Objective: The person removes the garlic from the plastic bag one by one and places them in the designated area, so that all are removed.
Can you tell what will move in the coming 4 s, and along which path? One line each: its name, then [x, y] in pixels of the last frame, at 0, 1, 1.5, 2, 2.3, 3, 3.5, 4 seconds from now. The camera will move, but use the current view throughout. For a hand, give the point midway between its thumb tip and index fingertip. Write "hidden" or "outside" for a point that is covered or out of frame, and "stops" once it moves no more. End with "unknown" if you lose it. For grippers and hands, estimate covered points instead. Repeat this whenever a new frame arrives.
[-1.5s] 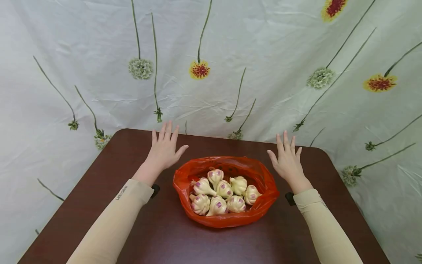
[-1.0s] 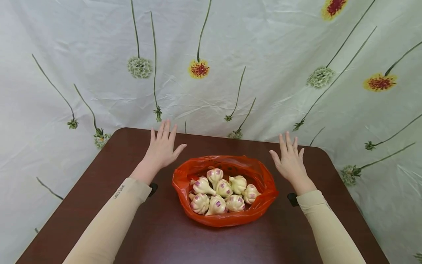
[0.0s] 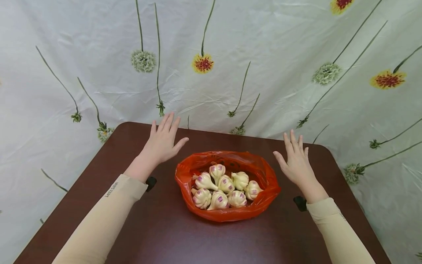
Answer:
left hand: [175, 128] [184, 141] [193, 155] [199, 165] [202, 174] [199, 185] [194, 184] [191, 183]
right hand: [270, 143] [265, 150] [257, 154] [246, 162] [238, 168] [232, 183] [238, 188] [245, 179]

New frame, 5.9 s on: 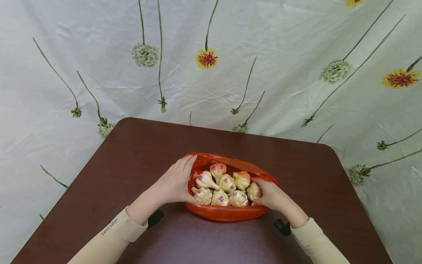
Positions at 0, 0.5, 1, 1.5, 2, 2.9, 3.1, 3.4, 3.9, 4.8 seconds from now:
garlic bulb: [255, 191] [254, 193] [255, 193] [256, 190] [254, 179] [291, 162] [304, 162] [303, 170] [292, 174] [291, 179]
right hand: [243, 190] [243, 192] [244, 191] [243, 188] [243, 177] [278, 161] [291, 160] [293, 166] [282, 172] [284, 169]

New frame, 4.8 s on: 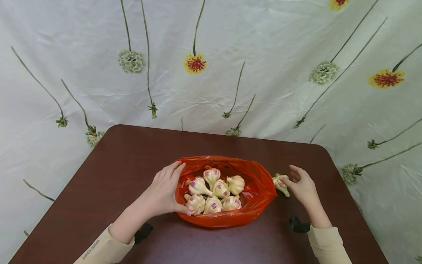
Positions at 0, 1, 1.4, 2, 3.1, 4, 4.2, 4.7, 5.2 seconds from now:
garlic bulb: [235, 184] [235, 184] [235, 184] [234, 184] [236, 181] [263, 166] [277, 163] [303, 181] [296, 196]
right hand: [277, 172] [233, 163] [223, 170] [224, 180] [224, 177] [252, 161] [267, 159] [295, 174] [290, 190]

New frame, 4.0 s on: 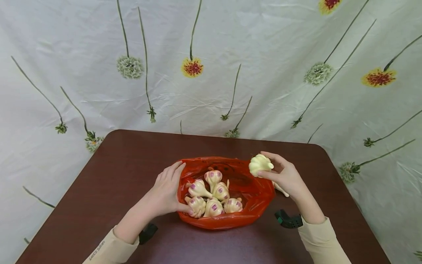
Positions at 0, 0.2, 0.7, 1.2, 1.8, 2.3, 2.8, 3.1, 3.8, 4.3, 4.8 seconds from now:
garlic bulb: [260, 166] [275, 162] [301, 180] [295, 195] stops
right hand: [250, 162] [265, 159] [294, 173] [289, 190] [289, 187] [279, 165] [243, 158] [224, 166] [220, 195] [222, 206] [223, 211]

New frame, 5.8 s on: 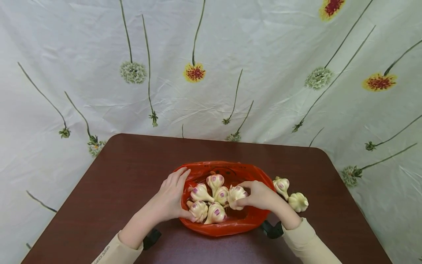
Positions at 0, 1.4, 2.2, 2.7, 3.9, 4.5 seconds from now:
garlic bulb: [237, 197] [294, 177] [282, 208] [280, 209] [281, 206] [281, 206]
right hand: [227, 195] [286, 174] [271, 204] [273, 205] [228, 176] [217, 184]

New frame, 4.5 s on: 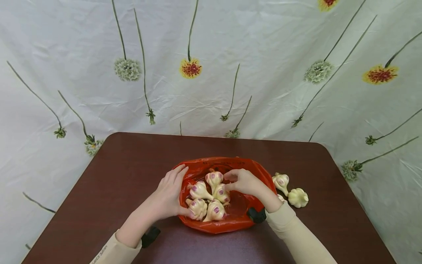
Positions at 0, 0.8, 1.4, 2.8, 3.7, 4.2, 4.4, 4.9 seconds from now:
garlic bulb: [222, 194] [222, 194] [222, 194] [273, 165] [305, 207] [303, 217] [303, 217] [299, 215]
right hand: [215, 182] [212, 193] [214, 193] [266, 161] [299, 202] [296, 212] stops

